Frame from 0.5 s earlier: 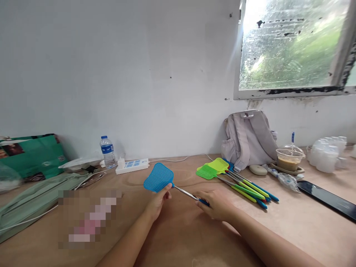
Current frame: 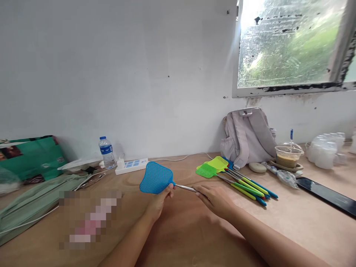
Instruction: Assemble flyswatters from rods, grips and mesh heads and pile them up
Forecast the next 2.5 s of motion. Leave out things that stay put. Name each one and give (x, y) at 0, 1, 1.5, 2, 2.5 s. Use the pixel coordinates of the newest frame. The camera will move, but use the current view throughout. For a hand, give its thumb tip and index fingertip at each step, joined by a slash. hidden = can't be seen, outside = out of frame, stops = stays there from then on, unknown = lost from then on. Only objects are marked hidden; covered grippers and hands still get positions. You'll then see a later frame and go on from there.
blue mesh flyswatter with metal rod and blue grip: (174, 185) (184, 193) (185, 198) (184, 194) (190, 200)
left hand: (173, 185)/(172, 191) (154, 183)/(163, 175) (175, 198)/(178, 191) (174, 194)/(176, 187) (174, 197)/(177, 192)
right hand: (198, 194)/(192, 190) (206, 192)/(206, 190) (208, 199)/(204, 190) (205, 202)/(204, 192) (211, 197)/(205, 194)

